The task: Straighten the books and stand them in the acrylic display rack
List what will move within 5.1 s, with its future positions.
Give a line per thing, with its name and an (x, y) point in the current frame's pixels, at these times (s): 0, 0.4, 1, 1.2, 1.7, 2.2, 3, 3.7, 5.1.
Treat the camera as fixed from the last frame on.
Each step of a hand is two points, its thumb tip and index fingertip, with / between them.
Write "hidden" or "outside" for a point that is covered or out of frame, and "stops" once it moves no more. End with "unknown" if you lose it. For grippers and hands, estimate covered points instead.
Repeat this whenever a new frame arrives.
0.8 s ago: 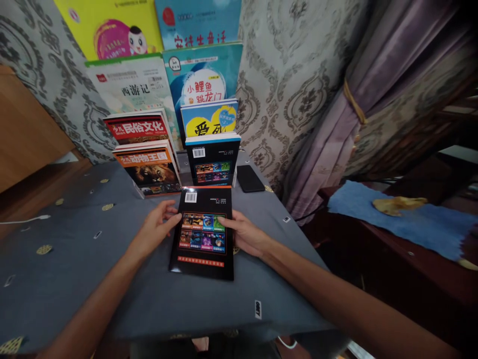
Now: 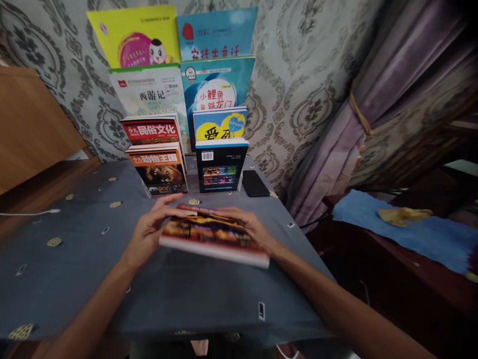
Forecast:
red and black landmarks book (名胜典故): (213, 233) (209, 236) (215, 256) (217, 256) (215, 253) (213, 249) (163, 286) (165, 210) (154, 168)
left hand: (183, 220)/(186, 217) (184, 226)/(188, 221) (198, 236)/(195, 223) (197, 236)/(194, 223) (195, 236)/(186, 216) (189, 233)/(187, 218) (164, 246)/(178, 239) (142, 219)/(151, 215) (132, 166)/(137, 172)
right hand: (224, 223)/(214, 216) (228, 215)/(219, 205) (211, 231)/(196, 222) (200, 238)/(187, 227) (225, 233)/(222, 218) (230, 260)/(232, 222) (199, 269)/(179, 269) (194, 211)/(186, 209) (177, 168)/(171, 162)

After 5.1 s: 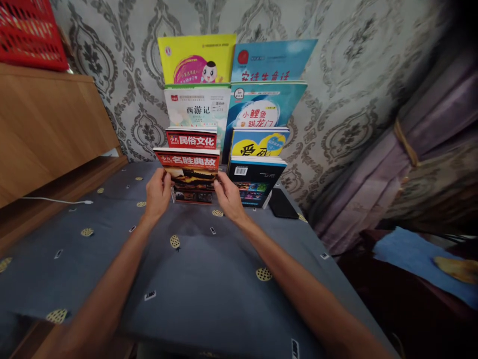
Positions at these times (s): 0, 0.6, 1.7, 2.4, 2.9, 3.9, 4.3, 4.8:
red and black landmarks book (名胜典故): (190, 177) (191, 180) (196, 188) (192, 177) (193, 179) stops
left hand: (170, 173)/(173, 178) (170, 176)/(171, 181) (176, 187)/(174, 186) (175, 181)/(175, 180) (175, 183)/(174, 174) (174, 170)/(175, 149) (173, 171)/(174, 150) (172, 176)/(169, 160)
right hand: (215, 181)/(207, 174) (215, 183)/(207, 174) (215, 186)/(208, 178) (216, 190)/(210, 174) (213, 196)/(209, 182) (212, 170)/(204, 152) (215, 177)/(211, 155) (212, 179)/(211, 174)

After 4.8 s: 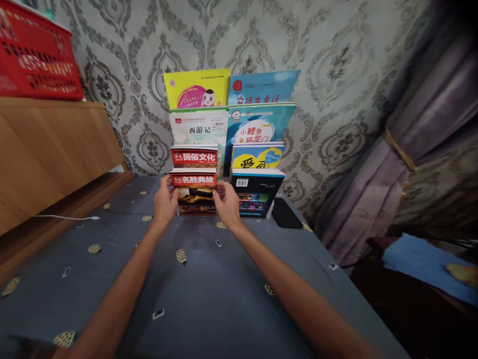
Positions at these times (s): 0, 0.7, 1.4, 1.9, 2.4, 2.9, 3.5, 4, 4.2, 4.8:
left hand: (177, 190)/(173, 175) (176, 186)/(175, 186) (176, 182)/(175, 182) (175, 186)/(174, 187) (176, 186)/(176, 186) (176, 188)/(180, 188) (177, 189)/(180, 187) (177, 191)/(179, 183) (177, 191)/(180, 184) (178, 191)/(180, 188)
right hand: (215, 191)/(214, 187) (212, 192)/(208, 192) (213, 191)/(211, 194) (211, 192)/(207, 194) (212, 193)/(208, 194) (211, 203)/(213, 190) (211, 205)/(212, 192) (207, 199)/(217, 181) (208, 198)/(217, 180) (210, 195)/(214, 176)

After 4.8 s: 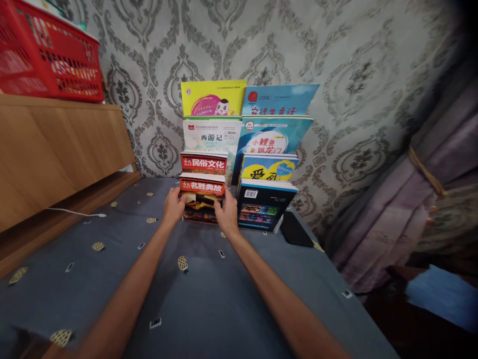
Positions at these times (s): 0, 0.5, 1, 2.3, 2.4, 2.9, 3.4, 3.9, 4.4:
left hand: (184, 195)/(187, 192) (186, 196)/(188, 192) (188, 195)/(188, 185) (189, 176)/(184, 163) (191, 173)/(186, 160) (185, 170)/(188, 160) (179, 169)/(187, 164) (183, 183)/(184, 172) (184, 186)/(184, 170)
right hand: (216, 202)/(221, 184) (217, 202)/(222, 183) (213, 191)/(225, 174) (215, 181)/(227, 162) (216, 178)/(227, 159) (217, 178)/(227, 159) (218, 180)/(229, 161) (216, 191)/(217, 173) (217, 192)/(218, 172)

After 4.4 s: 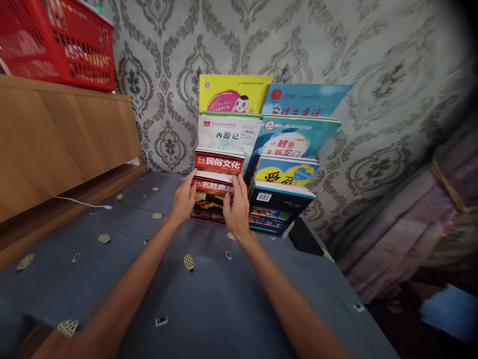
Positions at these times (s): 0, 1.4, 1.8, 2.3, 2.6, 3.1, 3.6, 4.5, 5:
left hand: (195, 183)/(195, 166) (230, 193)/(230, 172) (235, 189)/(233, 172) (241, 185)/(236, 166) (234, 184)/(231, 165) (233, 140)/(233, 123) (189, 146)/(191, 140) (194, 157)/(195, 150) (210, 179)/(206, 166)
right hand: (229, 192)/(232, 171) (246, 258)/(236, 239) (247, 259)/(236, 241) (258, 257)/(245, 243) (264, 253)/(252, 239) (338, 188)/(323, 175) (261, 173)/(250, 156) (248, 167)/(234, 155) (238, 173)/(237, 165)

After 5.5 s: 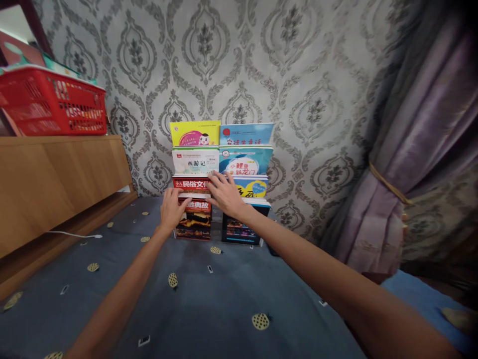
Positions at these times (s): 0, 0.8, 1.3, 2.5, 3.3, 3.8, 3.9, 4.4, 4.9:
left hand: (189, 197)/(184, 193) (180, 202)/(175, 190) (177, 186)/(173, 174) (207, 173)/(217, 160) (209, 169)/(220, 160) (212, 168)/(220, 162) (212, 168)/(220, 161) (205, 171)/(215, 163) (180, 166)/(167, 153)
right hand: (207, 198)/(205, 187) (208, 198)/(205, 188) (208, 198)/(206, 188) (207, 199)/(206, 188) (232, 163)/(227, 149) (232, 161)/(227, 153) (232, 161)/(227, 153) (233, 161)/(227, 153) (227, 167)/(220, 155)

